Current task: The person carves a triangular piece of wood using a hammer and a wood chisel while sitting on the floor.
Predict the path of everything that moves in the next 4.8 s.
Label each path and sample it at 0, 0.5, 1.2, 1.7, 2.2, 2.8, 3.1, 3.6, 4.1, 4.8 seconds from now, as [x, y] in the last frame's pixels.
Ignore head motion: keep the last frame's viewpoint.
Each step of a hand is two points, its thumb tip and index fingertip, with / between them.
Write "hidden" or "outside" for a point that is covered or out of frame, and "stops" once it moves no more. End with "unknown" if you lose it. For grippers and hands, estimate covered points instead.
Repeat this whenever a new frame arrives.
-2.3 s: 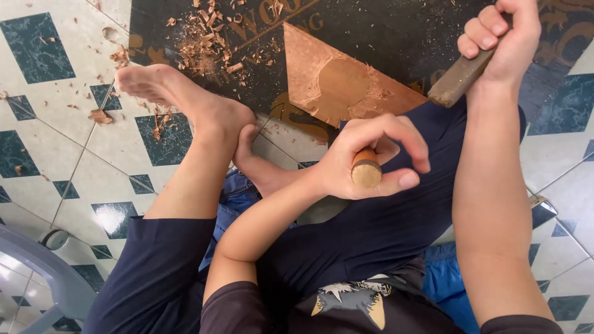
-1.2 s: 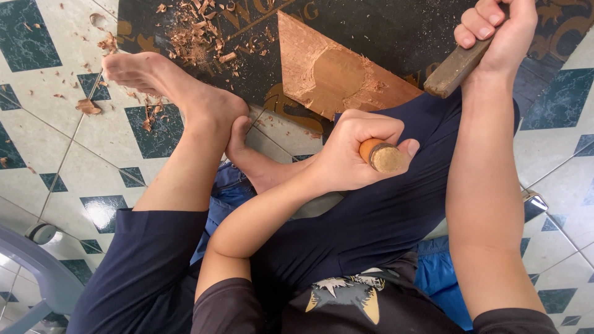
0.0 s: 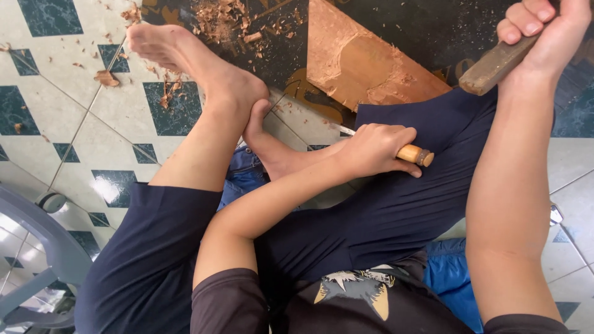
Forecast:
wood chisel with orange handle: [388, 147] [386, 144] [390, 58] [387, 53] [411, 76] [392, 58] [393, 57] [391, 51] [386, 52] [345, 30]
claw hammer with wooden handle: [536, 35] [535, 34] [540, 27] [545, 19] [545, 21] [555, 45] [507, 156] [459, 153] [516, 183] [517, 173]
left hand: [416, 174]/[399, 150] [417, 161]/[403, 146] [402, 71]/[404, 66] [394, 65]/[401, 63] [433, 95]/[430, 89] [404, 72]/[403, 70] [407, 71]/[405, 67] [403, 66]/[402, 61] [404, 63]/[400, 61] [361, 42]/[362, 35]
right hand: outside/[550, 5] outside/[552, 8] outside/[549, 3] outside outside [585, 7]/[571, 22] [474, 166]/[471, 169] [435, 172]/[435, 179] [493, 182]/[486, 189] [488, 177]/[484, 185]

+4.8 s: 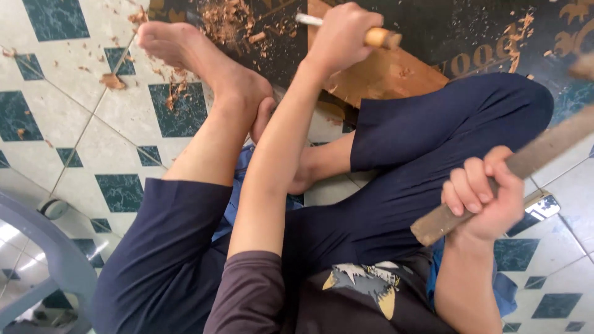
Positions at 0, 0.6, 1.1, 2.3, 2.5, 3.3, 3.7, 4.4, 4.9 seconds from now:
wood chisel with orange handle: [351, 31] [394, 49] [391, 43] [385, 42] [379, 39] [407, 47] [406, 43] [396, 44] [390, 40]
claw hammer with wooden handle: [529, 158] [526, 164] [510, 144] [495, 140] [511, 140] [535, 161] [520, 138] [527, 150] [513, 147]
left hand: [367, 42]/[368, 35] [410, 59]/[414, 57] [405, 54]/[403, 48] [400, 54]/[397, 47] [393, 50]/[391, 45] [420, 57]/[421, 53] [423, 51]/[421, 46] [410, 51]/[413, 44] [404, 47]/[407, 40]
right hand: [500, 164]/[497, 171] [518, 173]/[488, 184] [482, 158]/[474, 168] [461, 148]/[461, 153] [489, 147]/[485, 154] [510, 166]/[503, 173] [495, 152]/[493, 158] [509, 155]/[504, 160] [491, 151]/[487, 155]

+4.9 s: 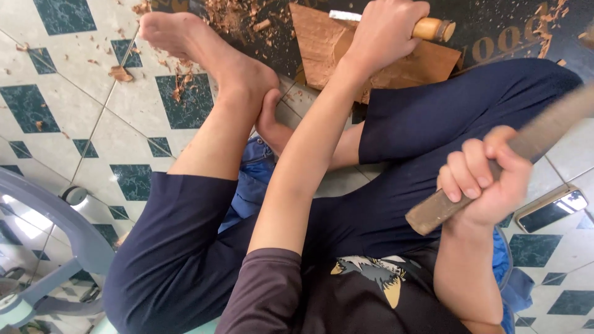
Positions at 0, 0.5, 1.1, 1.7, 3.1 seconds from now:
wood chisel with orange handle: [395, 24] [392, 30] [393, 36] [399, 35] [386, 31]
claw hammer with wooden handle: [527, 146] [556, 155] [541, 127] [507, 114] [517, 112]
left hand: [412, 32]/[414, 24] [406, 36]/[408, 31] [410, 38]/[407, 35] [413, 41]/[415, 33] [398, 35]/[402, 26]
right hand: [503, 149]/[497, 154] [527, 163]/[520, 170] [520, 136]/[510, 139] [484, 130]/[477, 134] [493, 129]/[487, 131]

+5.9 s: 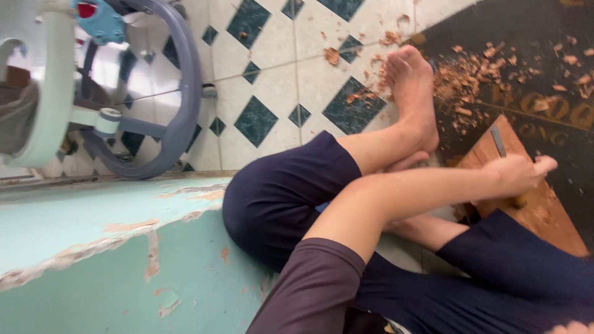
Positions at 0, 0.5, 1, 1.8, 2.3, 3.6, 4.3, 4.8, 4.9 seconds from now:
wood chisel with orange handle: [509, 169] [565, 224] [580, 217] [575, 212] [570, 208] [576, 214] [569, 212] [568, 211] [565, 206]
claw hammer with wooden handle: hidden outside outside outside [592, 317] outside outside outside [593, 323]
left hand: [522, 171]/[522, 167] outside/[579, 235] [590, 235]/outside [578, 230]/[582, 227] [574, 226]/[578, 223] [580, 232]/[586, 230] [580, 228]/[583, 224] [577, 227]/[577, 223] [572, 225]/[574, 222]
right hand: outside outside outside outside [557, 318]/[557, 327] outside [572, 333]/outside [563, 328]/[565, 332] [560, 325]/[562, 329]

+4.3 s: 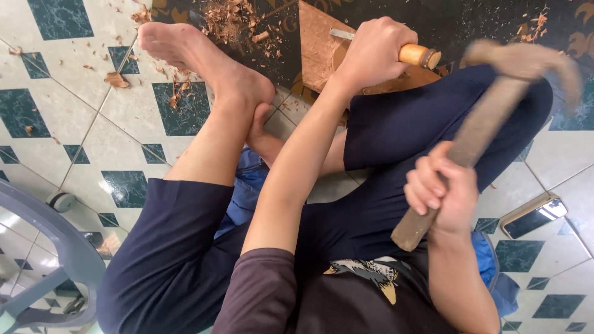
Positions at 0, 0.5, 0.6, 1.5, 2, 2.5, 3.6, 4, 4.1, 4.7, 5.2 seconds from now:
wood chisel with orange handle: [388, 48] [388, 47] [384, 45] [381, 43] [380, 46] [373, 46] [385, 44] [391, 48] [391, 45] [384, 48] [379, 48]
claw hammer with wooden handle: [471, 139] [478, 143] [452, 136] [437, 135] [455, 143] [457, 143] [496, 154] [558, 192] [539, 188] [495, 147] [443, 136]
left hand: [406, 53]/[404, 49] [404, 54]/[401, 51] [401, 54]/[399, 51] [395, 56]/[393, 52] [397, 53]/[393, 51] [389, 53]/[384, 51] [398, 58]/[398, 53] [406, 55]/[405, 53] [406, 55]/[403, 53] [397, 52]/[398, 51] [388, 56]/[387, 51]
right hand: [444, 160]/[444, 167] [439, 158]/[440, 162] [437, 156]/[437, 161] [415, 159]/[416, 166] [411, 154]/[414, 164] [421, 158]/[420, 166] [458, 167]/[457, 172] [534, 188]/[526, 195] [504, 185]/[500, 192] [458, 163]/[456, 169] [423, 159]/[426, 165]

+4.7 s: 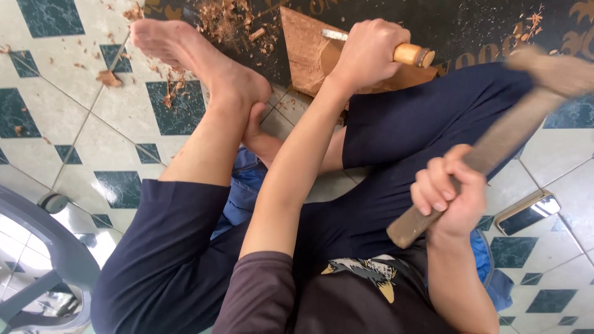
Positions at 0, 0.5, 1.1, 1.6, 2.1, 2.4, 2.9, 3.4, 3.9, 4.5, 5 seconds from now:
wood chisel with orange handle: [381, 47] [377, 47] [372, 50] [369, 39] [365, 49] [353, 46] [373, 49] [365, 46] [345, 43] [368, 56] [380, 47]
claw hammer with wooden handle: [492, 148] [440, 137] [545, 183] [495, 152] [435, 134] [429, 135] [464, 137] [445, 142] [510, 155] [581, 133] [581, 128]
left hand: [395, 52]/[395, 50] [386, 55]/[385, 50] [389, 55]/[385, 52] [385, 53]/[385, 49] [381, 56]/[378, 51] [370, 54]/[367, 53] [385, 54]/[387, 51] [379, 48]/[377, 49] [363, 51]/[361, 49] [376, 63]/[377, 61] [392, 57]/[395, 54]
right hand: [455, 164]/[453, 170] [420, 160]/[423, 166] [519, 184]/[512, 189] [447, 169]/[447, 175] [411, 161]/[412, 166] [408, 162]/[408, 166] [432, 159]/[431, 163] [420, 160]/[418, 167] [488, 160]/[483, 167] [588, 120]/[574, 128] [579, 118]/[566, 125]

